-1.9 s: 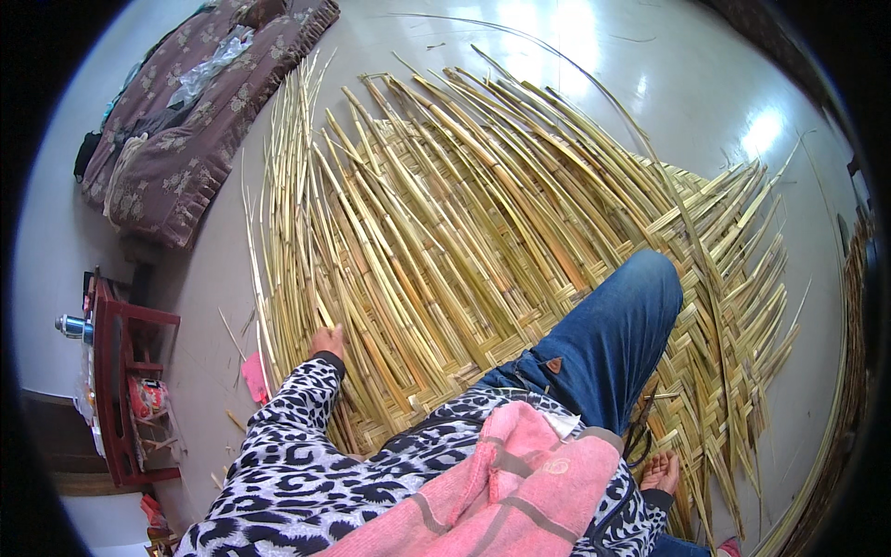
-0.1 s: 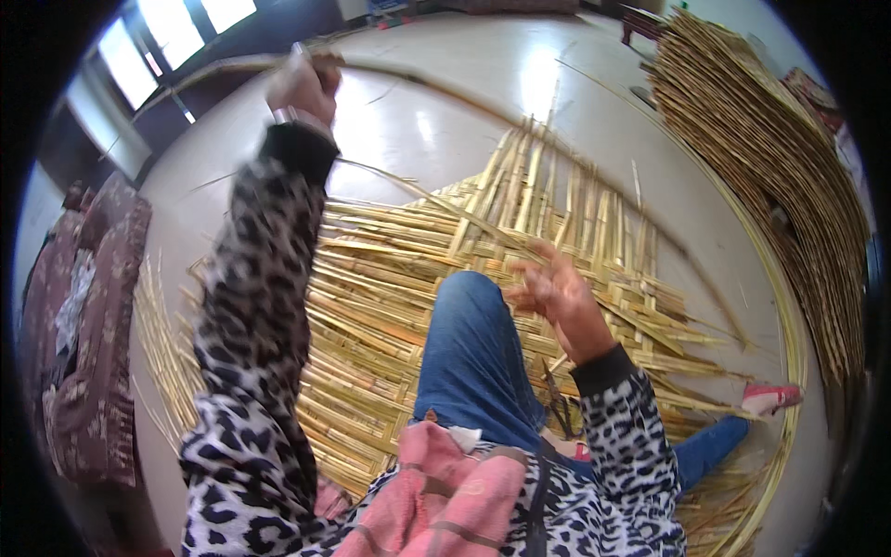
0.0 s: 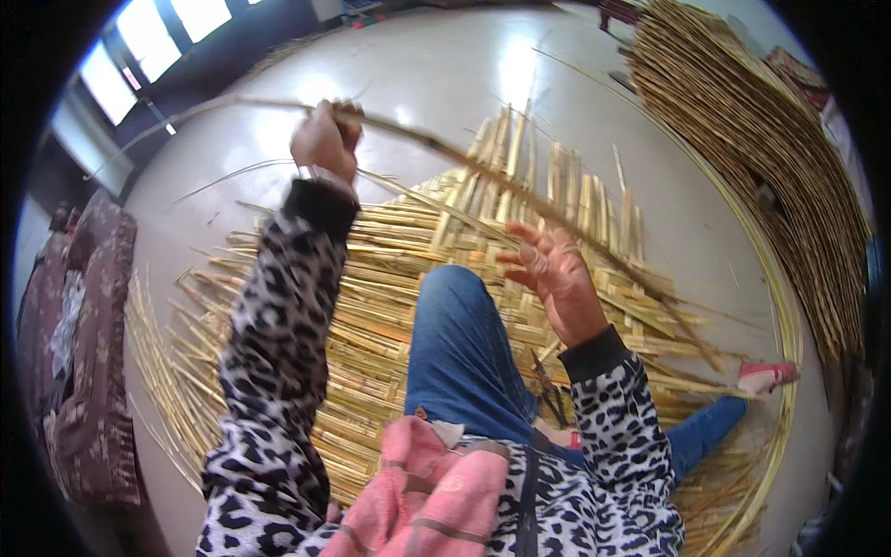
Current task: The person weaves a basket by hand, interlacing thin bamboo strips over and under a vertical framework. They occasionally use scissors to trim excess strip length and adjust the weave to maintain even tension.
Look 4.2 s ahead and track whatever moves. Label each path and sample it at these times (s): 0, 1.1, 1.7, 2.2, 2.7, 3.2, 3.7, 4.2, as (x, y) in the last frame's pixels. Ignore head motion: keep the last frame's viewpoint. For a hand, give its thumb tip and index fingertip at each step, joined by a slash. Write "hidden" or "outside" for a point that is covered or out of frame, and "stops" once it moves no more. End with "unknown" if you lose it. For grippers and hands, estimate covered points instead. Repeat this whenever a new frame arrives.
wide flattened tan bamboo strip: (397, 128) (578, 324) (583, 347) (573, 334) (535, 294) (428, 160) (429, 177) (433, 188)
long tapered pale green bamboo strip: (432, 203) (432, 203) (432, 203) (432, 203) (432, 203) (432, 203) (450, 236) (459, 294)
left hand: (320, 100)/(336, 101) (553, 324)/(552, 312) (568, 348)/(553, 348) (513, 335)/(500, 337) (466, 287)/(448, 283) (430, 164)/(427, 167) (423, 187)/(418, 191) (431, 195)/(431, 204)
right hand: (535, 250)/(532, 218) (614, 336)/(611, 332) (626, 341)/(611, 350) (663, 336)/(664, 329) (665, 322)/(661, 319) (586, 244)/(581, 248) (528, 283)/(528, 275) (535, 237)/(538, 235)

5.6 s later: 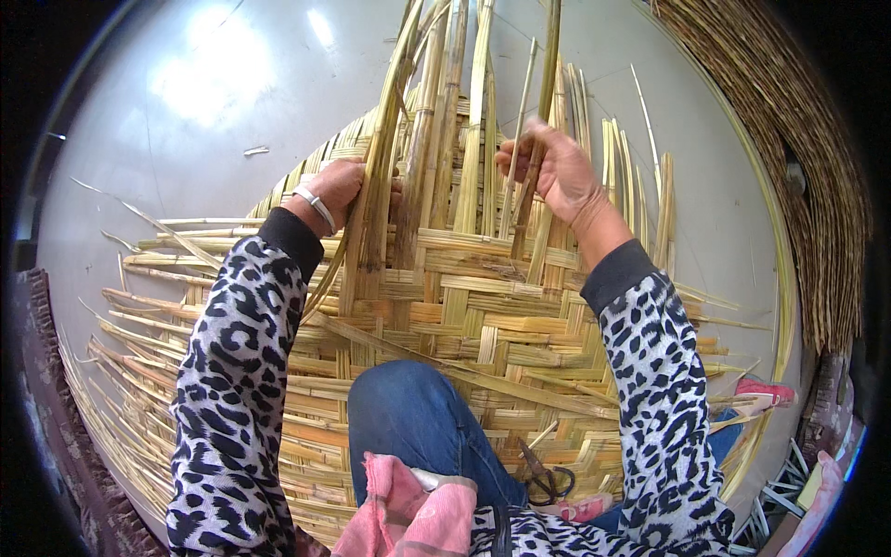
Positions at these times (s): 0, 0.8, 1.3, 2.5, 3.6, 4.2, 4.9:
wide flattened tan bamboo strip: (370, 164) (440, 123) (445, 196) (517, 230) (508, 223) stops
left hand: (384, 168)/(396, 173) (405, 169)/(410, 181) (359, 181)/(356, 180) (336, 167)/(339, 165) (556, 194)/(544, 191) (562, 200)/(547, 191) (564, 192)/(553, 183)
right hand: (535, 122)/(520, 133) (532, 65)/(517, 62) (580, 204)/(573, 207) (589, 233)/(574, 236) (601, 227)/(586, 211) (546, 218)/(534, 215) (556, 222)/(546, 219)

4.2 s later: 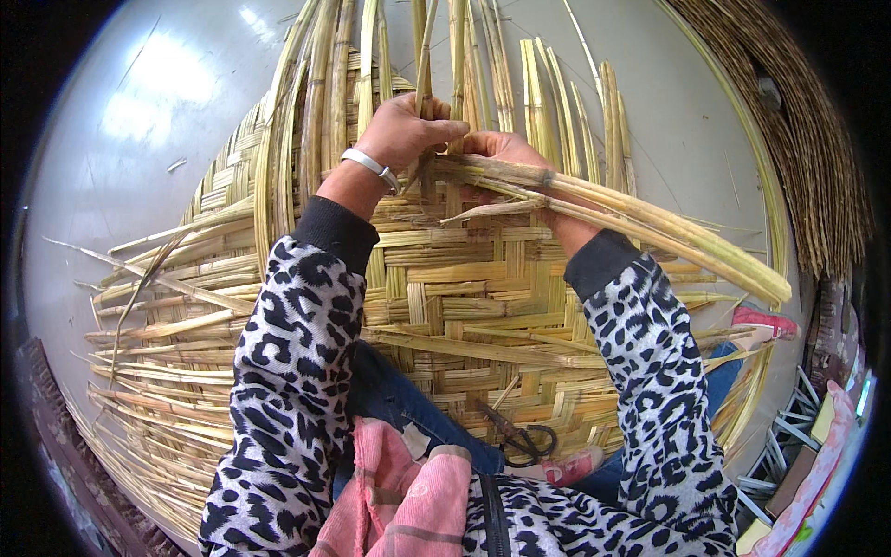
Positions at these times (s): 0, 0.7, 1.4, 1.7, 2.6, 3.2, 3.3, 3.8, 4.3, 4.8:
wide flattened tan bamboo strip: (412, 171) (416, 170) (420, 169) (418, 170) (418, 169) (425, 163) (431, 165) (426, 164) (439, 169) (420, 173)
left hand: (467, 128)/(450, 122) (468, 118)/(457, 111) (456, 106)/(443, 100) (455, 107)/(439, 97) (456, 104)/(440, 95) (454, 108)/(450, 101) (460, 108)/(443, 96) (482, 135)/(468, 105) (494, 146)/(469, 144) (461, 134)/(446, 142)
right hand: (453, 152)/(443, 152) (465, 154)/(456, 153) (449, 162)/(451, 143) (451, 174)/(451, 164) (455, 200)/(448, 173) (467, 191)/(479, 198) (472, 175)/(477, 190) (556, 161)/(546, 162) (536, 115)/(526, 116) (475, 103)/(493, 112)

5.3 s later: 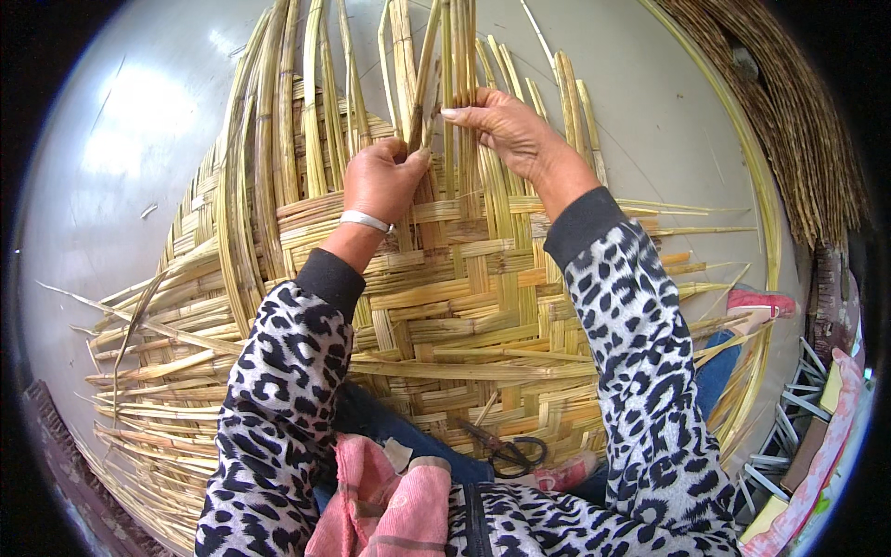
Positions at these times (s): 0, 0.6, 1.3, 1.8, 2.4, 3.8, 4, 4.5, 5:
wide flattened tan bamboo strip: (376, 195) (389, 184) (395, 186) (404, 188) (428, 198) (405, 203) (401, 200) (439, 193) (409, 201)
left hand: (427, 153)/(411, 158) (414, 163)/(411, 148) (412, 224)/(410, 177) (401, 218)/(400, 175) (431, 192)/(433, 167) (500, 152)/(483, 157) (497, 152)/(480, 157) (511, 176)/(486, 169) (494, 206)/(486, 187)
right hand: (445, 116)/(443, 107) (519, 155)/(517, 149) (527, 176)/(516, 160) (517, 163)/(518, 153) (609, 171)/(595, 160) (506, 117)/(515, 109) (532, 110)/(532, 104) (574, 135)/(570, 129) (580, 168)/(583, 163)

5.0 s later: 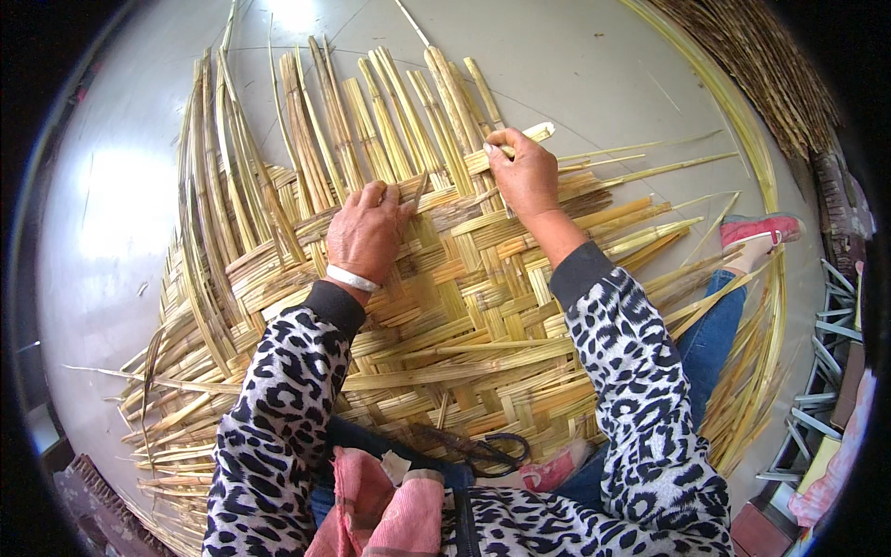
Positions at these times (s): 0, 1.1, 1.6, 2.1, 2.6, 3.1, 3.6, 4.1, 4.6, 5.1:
wide flattened tan bamboo strip: (334, 230) (344, 216) (352, 209) (366, 201) (360, 202) (343, 215) (343, 215) (343, 215) (340, 222) (321, 233)
left hand: (407, 211)/(398, 195) (493, 133)/(468, 135) (478, 137)/(465, 143) (480, 148)/(475, 141) (494, 194)/(484, 160) (493, 203)/(487, 178) (240, 256)/(229, 243) (184, 286)/(183, 302) (196, 279)/(196, 301) (195, 290)/(191, 308)
right hand: (486, 145)/(491, 139) (504, 115)/(497, 108) (486, 121)/(486, 112) (496, 123)/(500, 117) (506, 144)/(514, 146) (517, 156)/(512, 129) (435, 203)/(452, 163) (377, 223)/(391, 179) (380, 224)/(391, 178) (373, 227)/(385, 181)

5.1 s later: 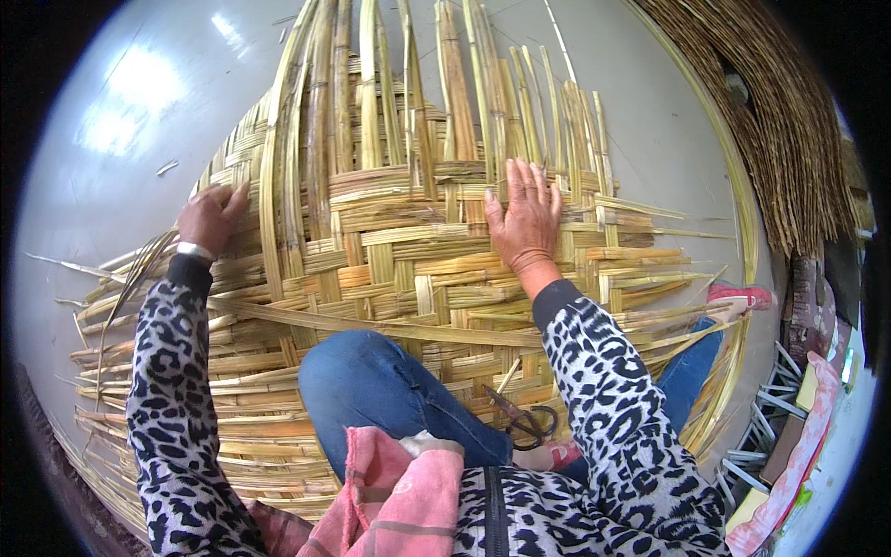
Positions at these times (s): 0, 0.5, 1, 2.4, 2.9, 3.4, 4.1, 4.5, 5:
left hand: (244, 188)/(226, 208) (344, 221)/(327, 170) (353, 219)/(344, 180) (352, 215)/(345, 179) stops
right hand: (488, 195)/(513, 161) (480, 196)/(507, 159) (416, 184)/(451, 138) (449, 145)/(458, 139) (469, 215)/(475, 206) (458, 204)/(457, 187) (481, 215)/(490, 196) (473, 212)/(483, 192) (477, 207)/(480, 173)

